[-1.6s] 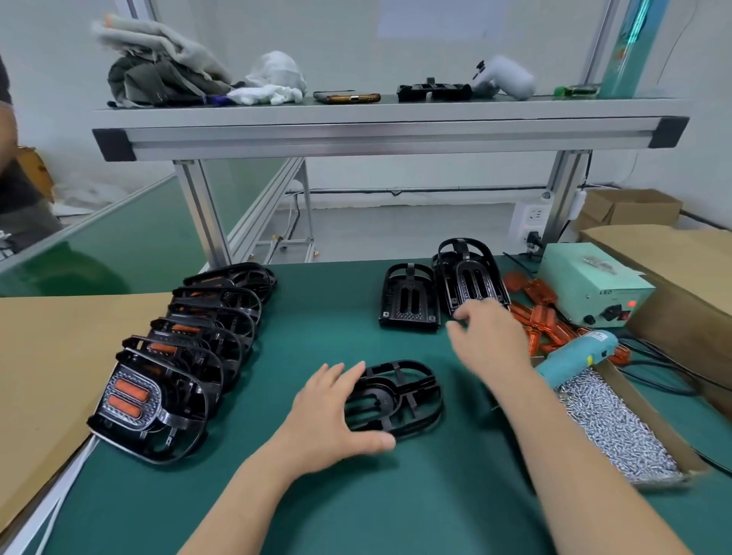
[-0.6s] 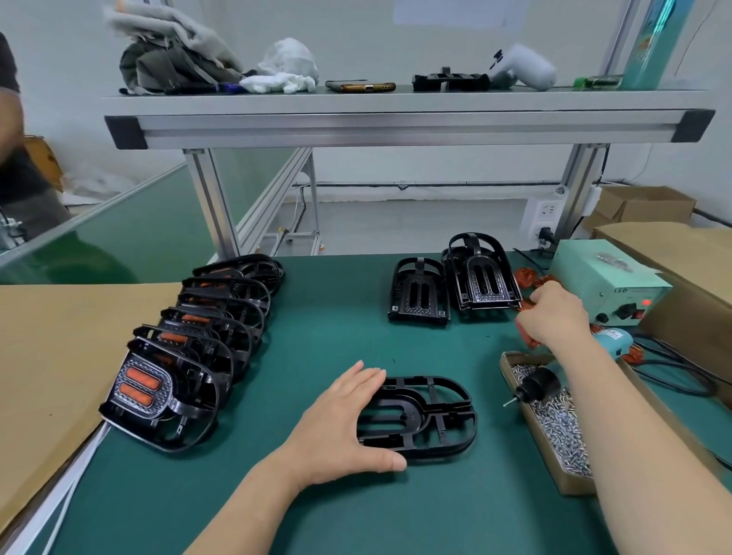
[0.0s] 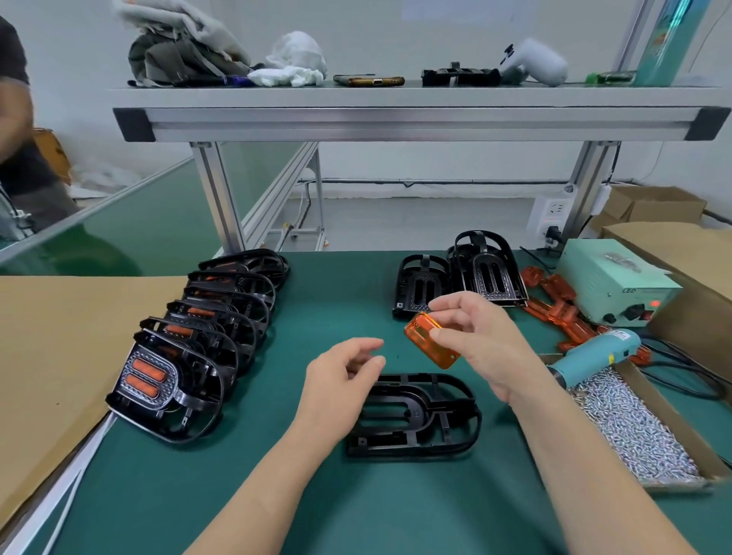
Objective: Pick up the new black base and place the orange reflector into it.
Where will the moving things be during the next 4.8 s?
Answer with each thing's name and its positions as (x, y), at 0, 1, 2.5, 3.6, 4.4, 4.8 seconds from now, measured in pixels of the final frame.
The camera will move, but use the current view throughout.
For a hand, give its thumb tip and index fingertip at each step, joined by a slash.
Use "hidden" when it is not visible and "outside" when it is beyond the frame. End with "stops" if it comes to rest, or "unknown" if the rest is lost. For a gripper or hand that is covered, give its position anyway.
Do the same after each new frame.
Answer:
orange reflector: (431, 340) (395, 346) (384, 406) (391, 417) (401, 420) (418, 423)
left hand: (378, 359)/(384, 345) (396, 368)/(384, 331) (354, 395)/(365, 393) (367, 416)/(370, 414) (385, 409)/(380, 413) (410, 371)/(420, 366)
right hand: (434, 334)/(431, 309) (430, 348)/(422, 328) (404, 388)/(402, 386) (516, 342)/(508, 349) (532, 354)/(534, 359) (465, 340)/(473, 350)

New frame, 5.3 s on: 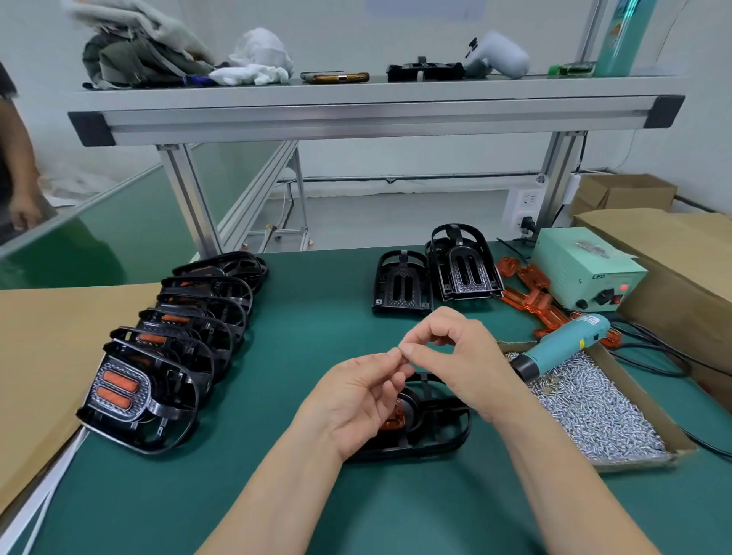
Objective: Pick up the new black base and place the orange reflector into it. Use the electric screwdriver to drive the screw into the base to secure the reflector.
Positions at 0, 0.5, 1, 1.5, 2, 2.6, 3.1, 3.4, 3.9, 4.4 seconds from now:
teal electric screwdriver: (559, 347) (552, 350) (553, 349) (518, 317) (512, 303) (515, 304) (512, 303) (506, 300) (493, 297) (499, 287)
left hand: (403, 356)/(409, 358) (409, 367)/(402, 366) (403, 369)/(403, 370) (427, 394)/(408, 385) (408, 392)/(402, 382) (403, 389)/(401, 380) (402, 392)/(401, 387) (388, 392)/(406, 388) (380, 387)/(397, 362) (388, 393)/(393, 356)
right hand: (404, 347)/(404, 351) (530, 331)/(575, 323) (533, 331)/(539, 337) (508, 276)/(497, 284) (483, 269)/(492, 277) (482, 273)/(493, 281) (480, 274)/(494, 281) (477, 268)/(489, 278) (461, 270)/(475, 282) (460, 263)/(474, 273)

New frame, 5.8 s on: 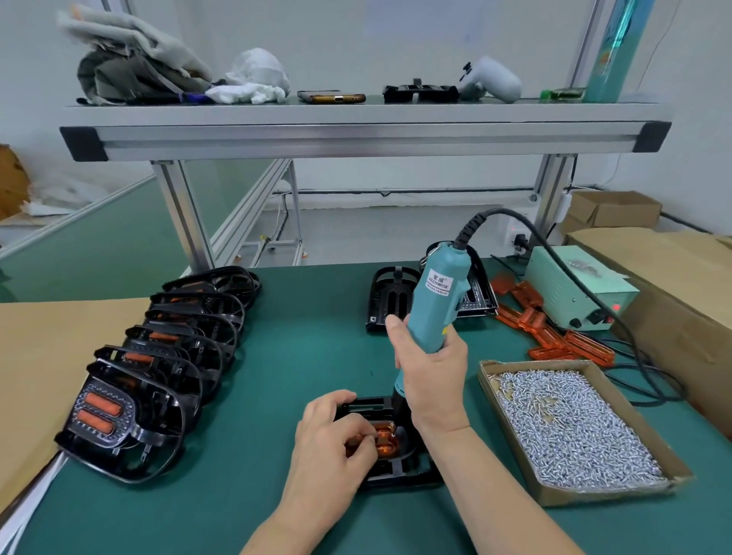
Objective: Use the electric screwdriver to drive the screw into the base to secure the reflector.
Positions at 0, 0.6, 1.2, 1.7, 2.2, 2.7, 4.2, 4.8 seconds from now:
teal electric screwdriver: (429, 316) (487, 329) (507, 364) (516, 359) (516, 359) (516, 359) (506, 365) (508, 343)
left hand: (369, 439)/(375, 442) (371, 440)/(375, 438) (368, 441)/(376, 445) (369, 440)/(376, 445) (365, 441)/(373, 444) (378, 402)/(389, 405) (366, 394)/(363, 391) (371, 395)/(371, 396)
right hand: (391, 316)/(404, 338) (485, 291)/(492, 306) (500, 335)/(527, 351) (517, 382)/(534, 366) (524, 387)/(519, 386) (432, 356)/(438, 359) (490, 351)/(544, 345) (479, 311)/(484, 320)

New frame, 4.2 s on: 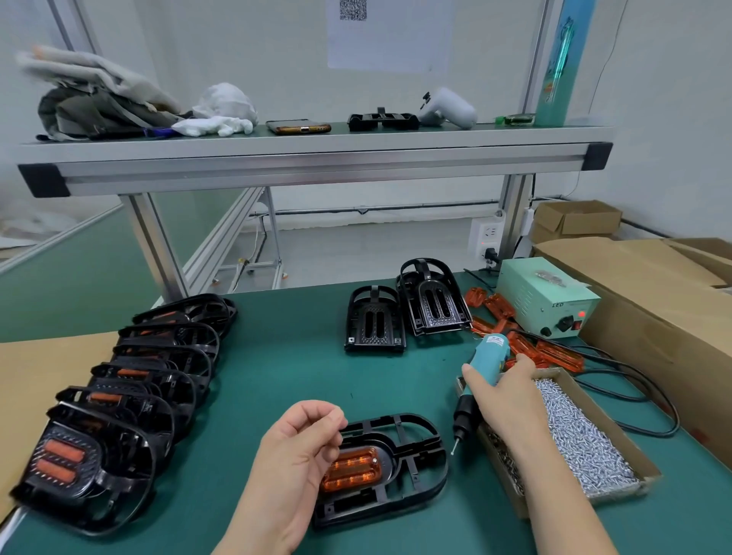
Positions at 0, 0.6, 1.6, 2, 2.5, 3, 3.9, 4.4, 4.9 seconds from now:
teal electric screwdriver: (480, 379) (477, 359) (441, 345) (441, 345) (443, 348) (436, 355) (355, 350) (333, 352) (336, 355)
left hand: (343, 419)/(340, 416) (348, 420)/(348, 421) (349, 440)/(348, 437) (349, 440)/(346, 438) (349, 436)/(350, 438) (357, 437)/(348, 404) (369, 516)/(292, 386) stops
right hand: (465, 366)/(516, 356) (450, 328)/(457, 335) (420, 311)/(435, 314) (421, 312)/(434, 316) (425, 315)/(436, 320) (420, 319)/(432, 324) (332, 335)/(343, 341) (310, 346)/(319, 347) (313, 345)/(326, 359)

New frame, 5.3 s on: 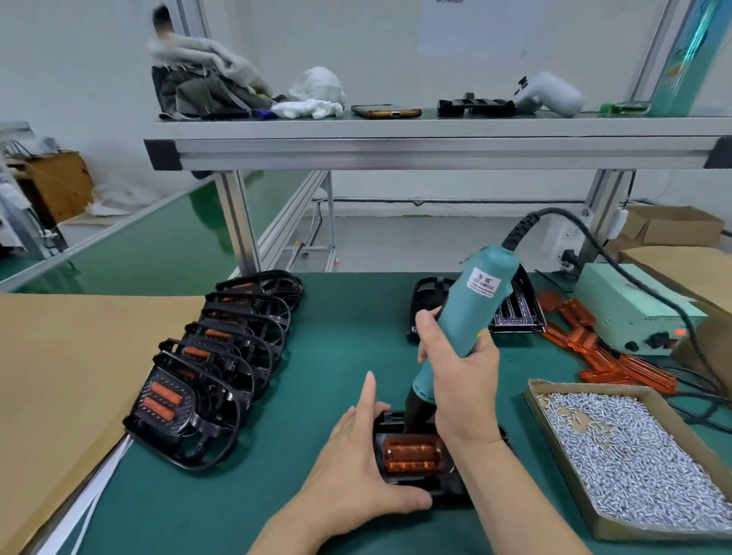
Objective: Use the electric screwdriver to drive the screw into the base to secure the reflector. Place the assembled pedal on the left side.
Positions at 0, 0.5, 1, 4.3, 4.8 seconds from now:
black pedal base: (435, 460) (443, 457) (447, 456) (167, 453) (167, 453)
teal electric screwdriver: (461, 327) (614, 361) (625, 395) stops
left hand: (432, 502)/(366, 367) (431, 500)/(367, 369) (436, 511)/(386, 372) unknown
right hand: (420, 313)/(430, 324) (613, 330)/(630, 350) (593, 379)/(641, 389) (224, 469)/(258, 427) (449, 329)/(453, 320)

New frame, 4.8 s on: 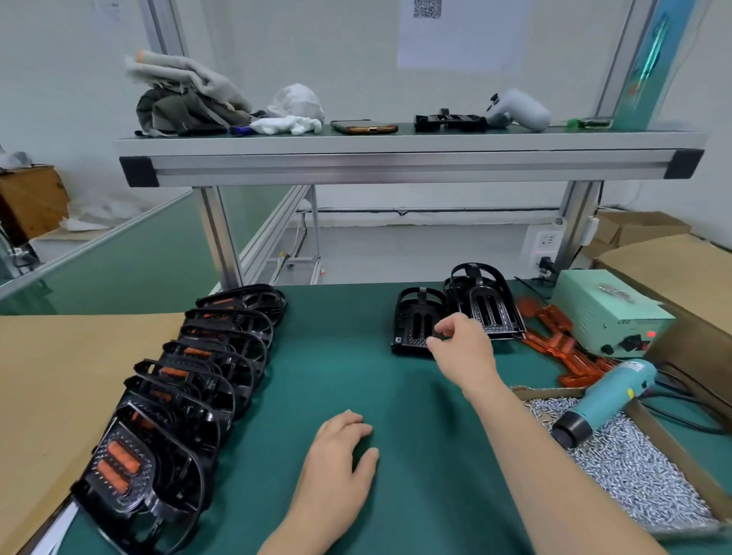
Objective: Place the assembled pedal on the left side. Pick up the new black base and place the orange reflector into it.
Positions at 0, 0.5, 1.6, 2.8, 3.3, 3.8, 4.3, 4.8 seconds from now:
black pedal base: (486, 301) (485, 295) (393, 336) (406, 422) (410, 435) (411, 436) (416, 443) (419, 447)
left hand: (372, 442)/(372, 420) (372, 440)/(372, 419) (390, 444)/(344, 381) (381, 472)/(356, 376) (373, 477)/(367, 385) (371, 475)/(369, 393) (372, 480)/(377, 403) (396, 475)/(380, 407)
right hand: (432, 339)/(436, 329) (460, 326)/(471, 316) (402, 379)/(401, 380) (455, 394)/(446, 370) (456, 423)/(448, 404) (504, 351)/(517, 343) (536, 346)/(557, 345) (562, 349)/(562, 345)

